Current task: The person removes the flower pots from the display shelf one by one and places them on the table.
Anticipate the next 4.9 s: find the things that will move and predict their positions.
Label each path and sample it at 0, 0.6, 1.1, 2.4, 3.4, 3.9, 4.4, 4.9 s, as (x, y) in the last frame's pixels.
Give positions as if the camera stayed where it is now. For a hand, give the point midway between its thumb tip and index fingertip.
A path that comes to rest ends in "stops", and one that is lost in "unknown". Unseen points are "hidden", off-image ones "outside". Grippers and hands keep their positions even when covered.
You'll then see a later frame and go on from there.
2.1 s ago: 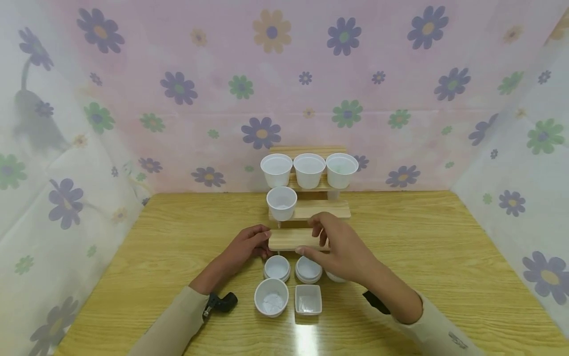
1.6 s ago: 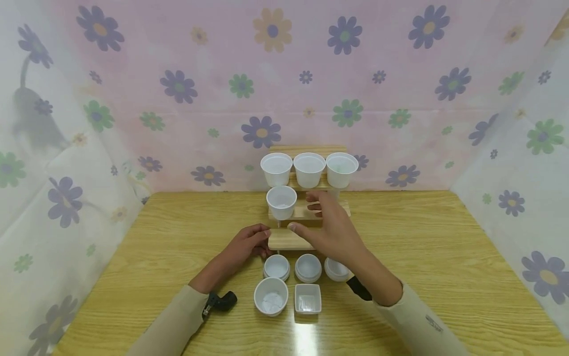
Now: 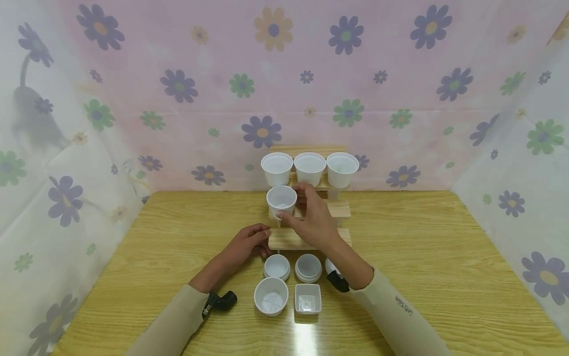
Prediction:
white round plastic flower pot: (282, 201) (286, 202) (289, 212) (318, 227) (335, 257) (339, 271) (341, 283) (343, 292)
right hand: (279, 201) (282, 201) (283, 209) (309, 226) (323, 258) (326, 273) (327, 284) (331, 294)

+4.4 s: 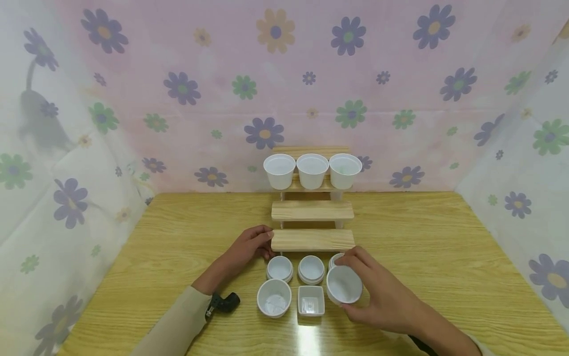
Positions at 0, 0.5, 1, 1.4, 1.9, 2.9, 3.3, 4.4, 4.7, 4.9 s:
white round plastic flower pot: (344, 285) (346, 294) stops
right hand: (331, 286) (334, 296) (335, 297) (332, 288) (343, 260) (352, 210) (353, 188) (344, 165) stops

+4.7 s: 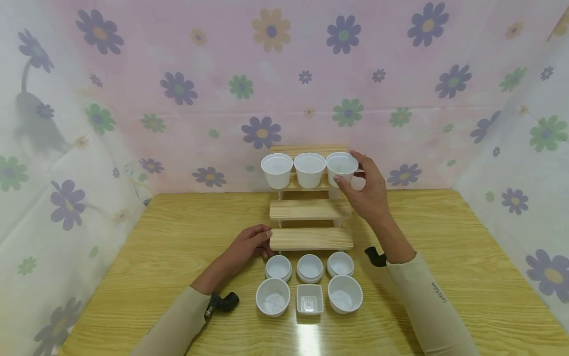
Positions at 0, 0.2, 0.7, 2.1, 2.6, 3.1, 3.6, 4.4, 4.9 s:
white round plastic flower pot: (342, 169) (343, 169) (346, 172) (357, 187) (364, 199) (367, 215) (368, 232) (376, 252) (373, 259)
right hand: (338, 166) (339, 166) (343, 171) (353, 186) (360, 200) (361, 212) (361, 232) (369, 253) (366, 260)

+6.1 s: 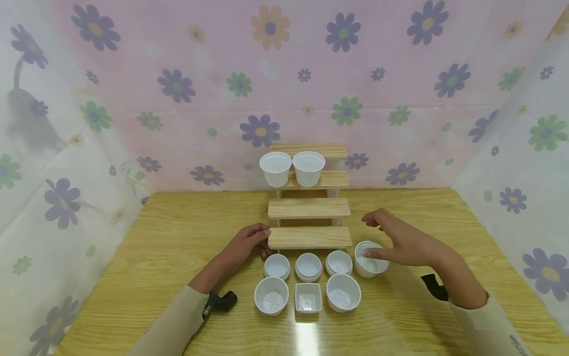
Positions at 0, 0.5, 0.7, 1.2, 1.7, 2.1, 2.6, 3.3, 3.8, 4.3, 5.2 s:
white round plastic flower pot: (309, 168) (309, 168) (309, 168) (309, 168) (309, 168) (309, 168) (309, 168) (308, 168) (309, 167) (316, 169) (324, 173)
right hand: (357, 236) (351, 213) (347, 207) (337, 194) (327, 186) (327, 184) (321, 176) (312, 170) (309, 170) (311, 171) (319, 174)

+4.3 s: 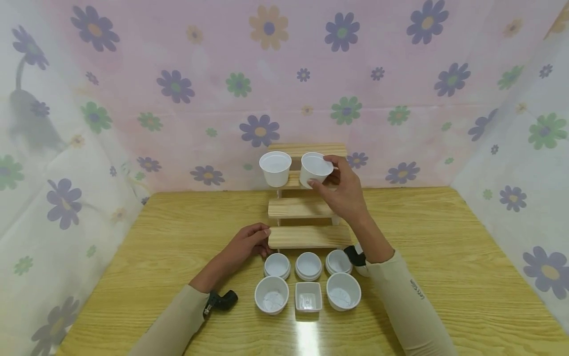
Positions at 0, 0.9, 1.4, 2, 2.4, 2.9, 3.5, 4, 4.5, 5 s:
white round plastic flower pot: (316, 169) (323, 173) (328, 176) (340, 184) (352, 185) (367, 198) (380, 210) (384, 224) (393, 232) (398, 244)
right hand: (311, 171) (319, 174) (324, 177) (336, 183) (348, 185) (361, 197) (371, 208) (375, 222) (384, 230) (387, 244)

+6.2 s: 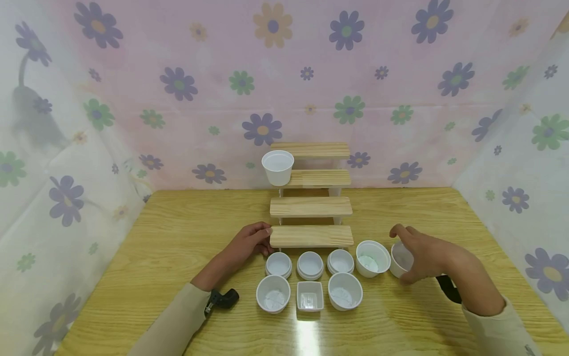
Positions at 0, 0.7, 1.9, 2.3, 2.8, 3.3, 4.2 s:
right hand: (389, 259) (368, 232) (340, 201) (335, 198) (324, 193) (318, 188) (309, 184)

